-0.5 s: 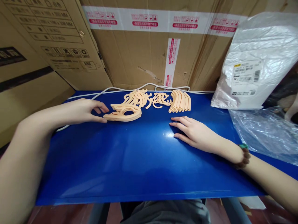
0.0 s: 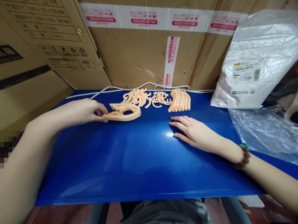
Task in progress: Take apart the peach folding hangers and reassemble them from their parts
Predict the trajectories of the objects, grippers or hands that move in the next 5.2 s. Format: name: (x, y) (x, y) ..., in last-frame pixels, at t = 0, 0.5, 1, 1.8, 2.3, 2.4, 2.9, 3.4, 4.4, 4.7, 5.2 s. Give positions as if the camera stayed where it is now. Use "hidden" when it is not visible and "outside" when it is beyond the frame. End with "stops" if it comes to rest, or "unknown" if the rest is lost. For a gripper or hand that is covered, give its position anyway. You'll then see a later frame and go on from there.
curved peach hanger arm: (186, 100) (186, 100) (186, 100) (186, 100) (186, 100) (186, 100) (186, 100) (186, 100) (184, 133) (167, 135) (155, 135)
curved peach hanger arm: (189, 100) (189, 100) (189, 100) (189, 100) (189, 100) (189, 100) (189, 100) (189, 100) (189, 132) (174, 131) (176, 129)

